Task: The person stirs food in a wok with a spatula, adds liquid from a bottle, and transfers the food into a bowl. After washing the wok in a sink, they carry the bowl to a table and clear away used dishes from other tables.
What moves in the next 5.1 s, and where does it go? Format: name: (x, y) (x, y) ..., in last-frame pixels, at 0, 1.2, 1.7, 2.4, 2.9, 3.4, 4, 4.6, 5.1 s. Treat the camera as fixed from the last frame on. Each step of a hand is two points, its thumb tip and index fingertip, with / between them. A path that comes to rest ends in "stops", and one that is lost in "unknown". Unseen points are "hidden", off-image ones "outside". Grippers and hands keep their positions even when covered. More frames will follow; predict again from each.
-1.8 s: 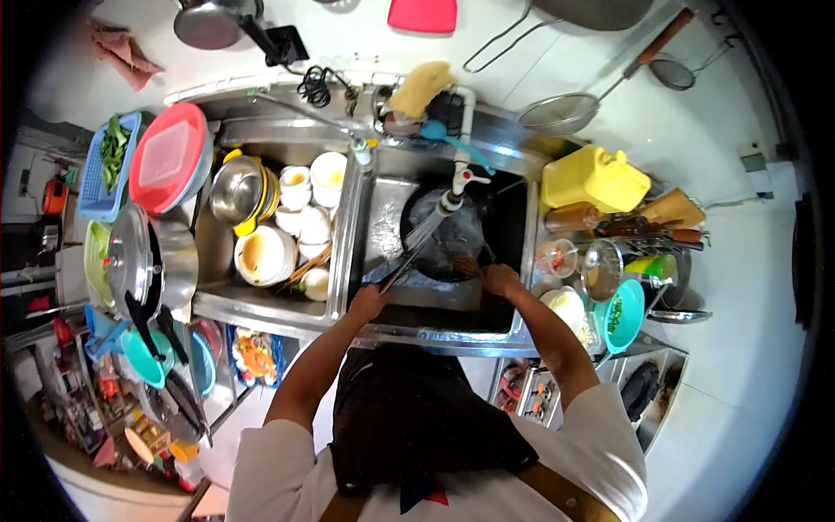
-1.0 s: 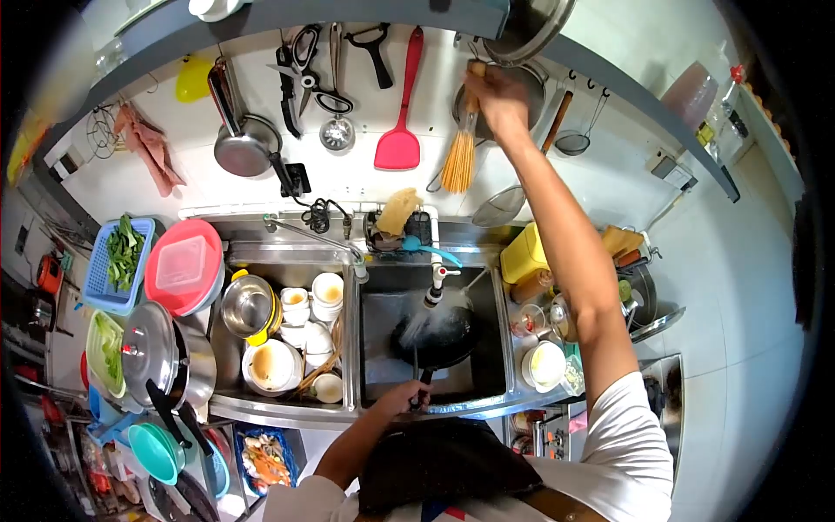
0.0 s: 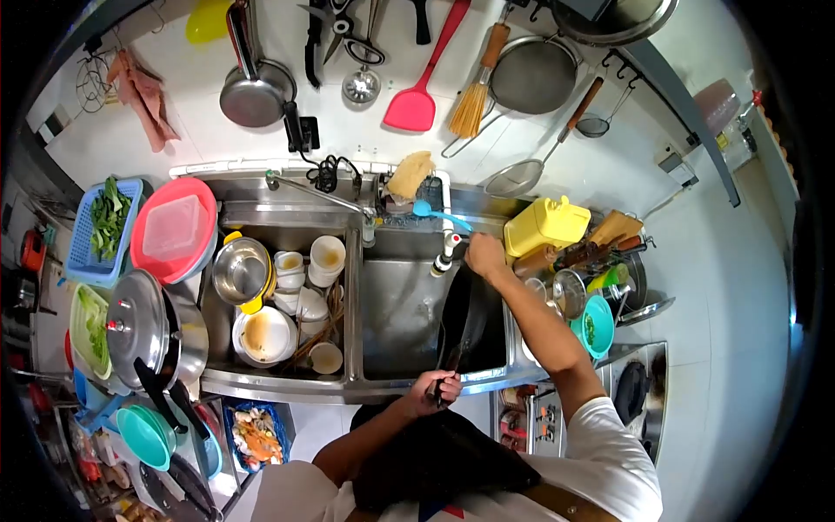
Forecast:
black wok with red handle: (463, 311) (586, 348) (641, 384) (637, 390) stops
long metal spatula: (442, 346) (575, 399) (635, 399) stops
left hand: (451, 372)/(454, 376) (564, 475)/(561, 468) (626, 431)/(623, 432) (615, 396)/(604, 403) (535, 414)/(533, 413) (678, 216)/(688, 203) (672, 186)/(680, 174) (677, 183)/(684, 172) (664, 327)/(664, 318)
right hand: (472, 250)/(475, 246) (562, 466)/(561, 457) (544, 507)/(544, 503) (535, 497)/(531, 494) (540, 491)/(536, 488) (529, 492)/(525, 489) (522, 498)/(515, 497) (516, 498)/(510, 497) (538, 486)/(532, 483)

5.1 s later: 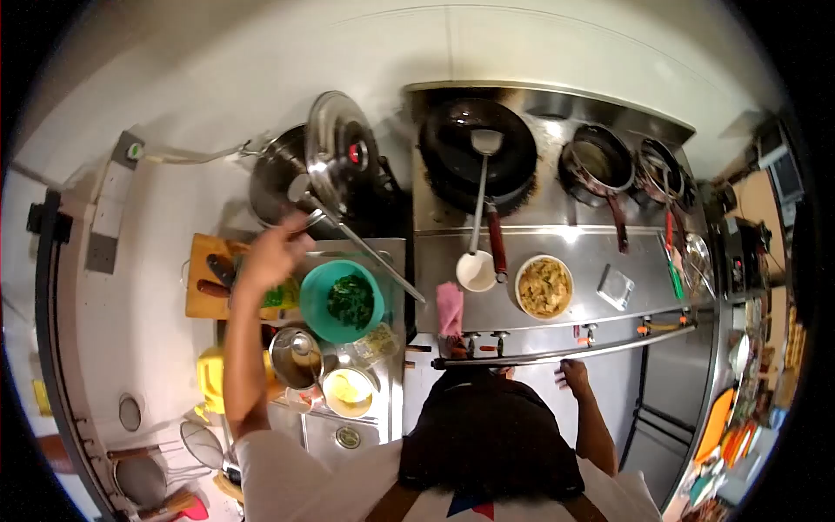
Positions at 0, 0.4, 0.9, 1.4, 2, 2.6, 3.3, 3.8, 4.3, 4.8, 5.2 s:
white bowl of stir-fried noodles: (544, 287) (544, 287) (547, 286) (594, 353) (645, 507) outside hidden hidden hidden hidden hidden
left hand: (307, 244)/(299, 223) (495, 341)/(493, 328) (524, 272)/(520, 275) (582, 331)/(571, 331) (663, 490)/(651, 483) outside unknown
right hand: (563, 365)/(560, 362) (571, 336)/(567, 333) (581, 288)/(568, 290) (626, 367)/(605, 363) outside/(635, 515) outside unknown

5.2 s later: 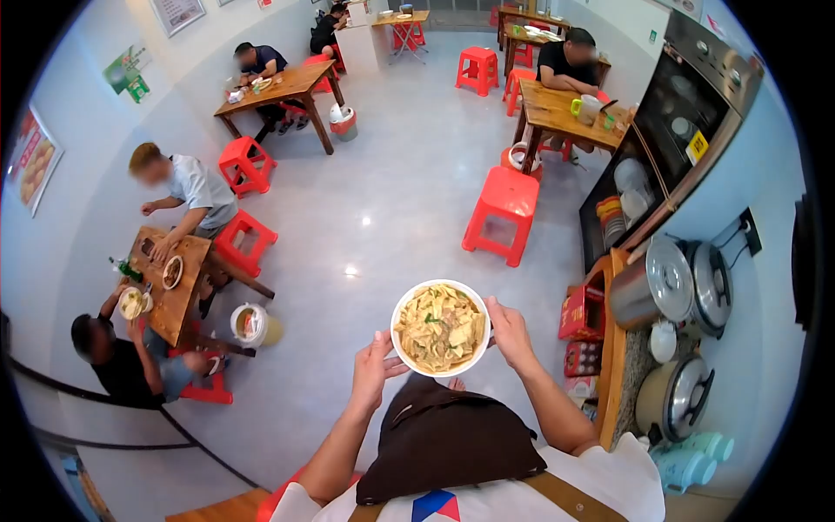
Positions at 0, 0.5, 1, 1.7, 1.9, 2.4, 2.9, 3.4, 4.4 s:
white bowl of stir-fried noodles: (441, 328) (448, 128) (488, 82) (551, 97) (563, 105) (566, 115) (565, 112) (565, 112) hidden
left hand: (380, 334)/(397, 333) (410, 122)/(419, 138) (464, 70)/(468, 86) (547, 88)/(546, 97) (561, 97)/(560, 106) (562, 110)/(562, 118) (420, 88)/(417, 89) (399, 121)/(394, 123) (376, 80)/(375, 83)
right hand: (494, 299)/(481, 322) (487, 127)/(474, 143) (516, 90)/(505, 99) (567, 109)/(560, 115) (576, 118)/(569, 124) (578, 127)/(571, 132) (534, 113)/(530, 118) (473, 79)/(469, 85) (433, 53)/(433, 58)

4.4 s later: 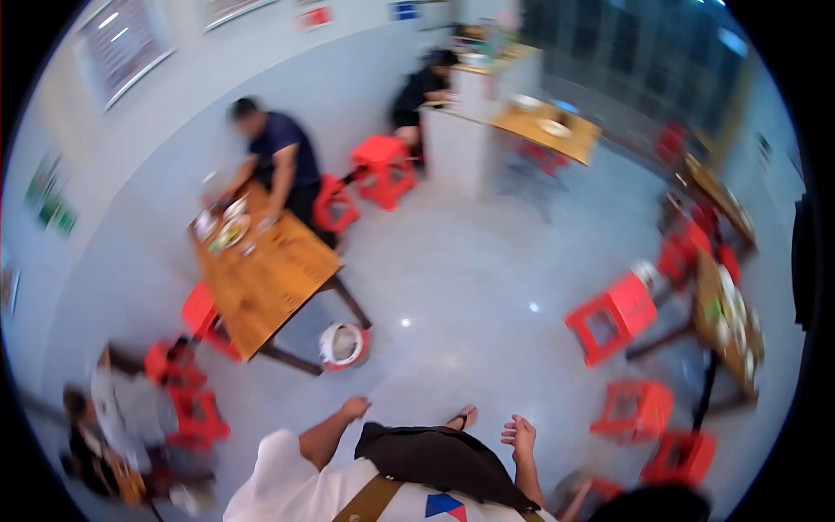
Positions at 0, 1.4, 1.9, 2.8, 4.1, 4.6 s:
left hand: (370, 404)/(367, 405) (420, 255)/(417, 262) (455, 199)/(452, 204) (447, 156)/(445, 161) (492, 170)/(490, 175) (502, 177)/(501, 181)
right hand: (515, 418)/(509, 418) (538, 286)/(537, 292) (552, 220)/(552, 227) (546, 186)/(547, 193) (576, 192)/(575, 197) (597, 205)/(597, 210)

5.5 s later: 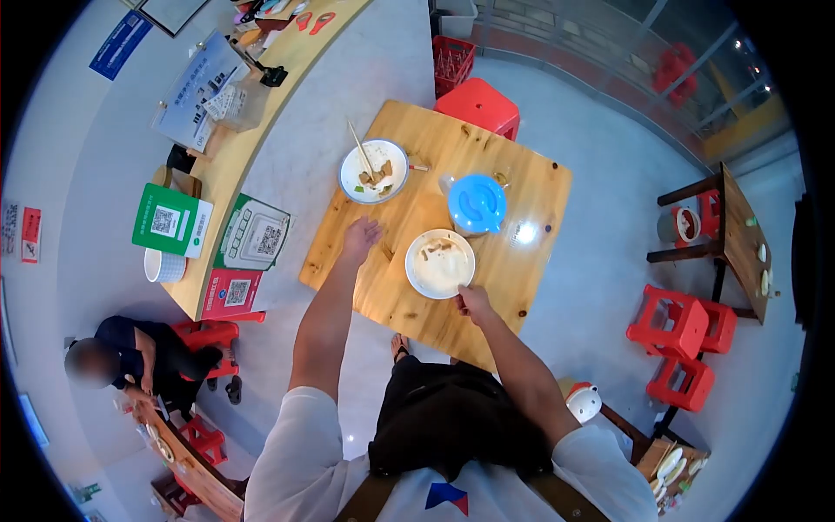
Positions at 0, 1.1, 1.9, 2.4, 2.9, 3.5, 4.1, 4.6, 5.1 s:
large blue-rimmed bowl with leftovers: (373, 171) (458, 335) (644, 369) (696, 377) (677, 449) (661, 472) stops
shallow white dish with scraps: (440, 264) (538, 392) (639, 474) (638, 489) (636, 499) stops
clear plastic cup: (501, 181) (501, 181) (501, 181) (501, 181) (501, 181) (501, 181) (501, 181) (488, 202) (604, 290)
left hand: (365, 215)/(370, 217) (429, 357)/(433, 345) (630, 371)/(629, 364) (695, 363)/(692, 362) (685, 431)/(681, 432) (678, 455)/(668, 454) (654, 386)/(650, 383) (648, 374)/(638, 383) (640, 360)/(633, 361)
right hand: (457, 285)/(454, 296) (535, 419)/(527, 421) (626, 475)/(626, 473) (632, 484)/(633, 482) (620, 487)/(621, 483) (622, 325)/(619, 320) (552, 224)/(542, 207) (476, 217)/(462, 192) (575, 306)/(558, 287)

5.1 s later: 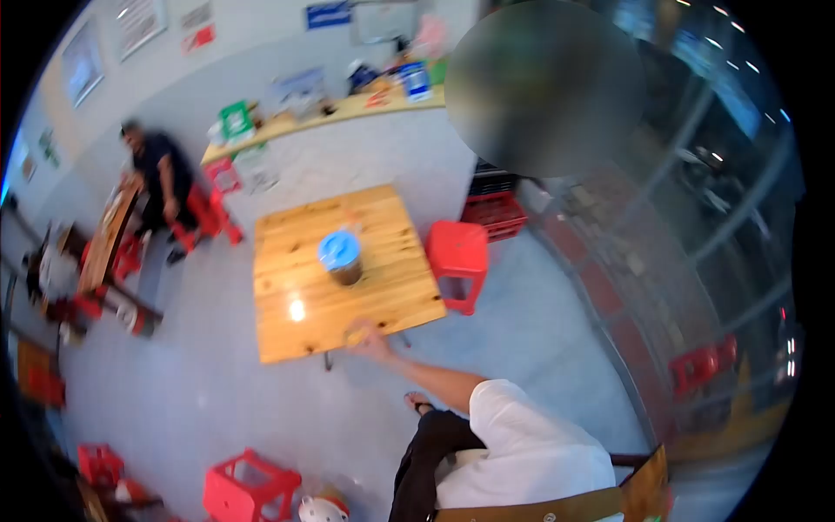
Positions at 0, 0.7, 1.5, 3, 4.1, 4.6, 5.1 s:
clear plastic cup: (356, 338) (322, 484) outside outside outside outside outside
left hand: (377, 498)/(377, 498) outside/(346, 520) outside outside outside outside outside
right hand: (346, 349)/(350, 326) (322, 494)/(305, 470) outside outside outside outside outside

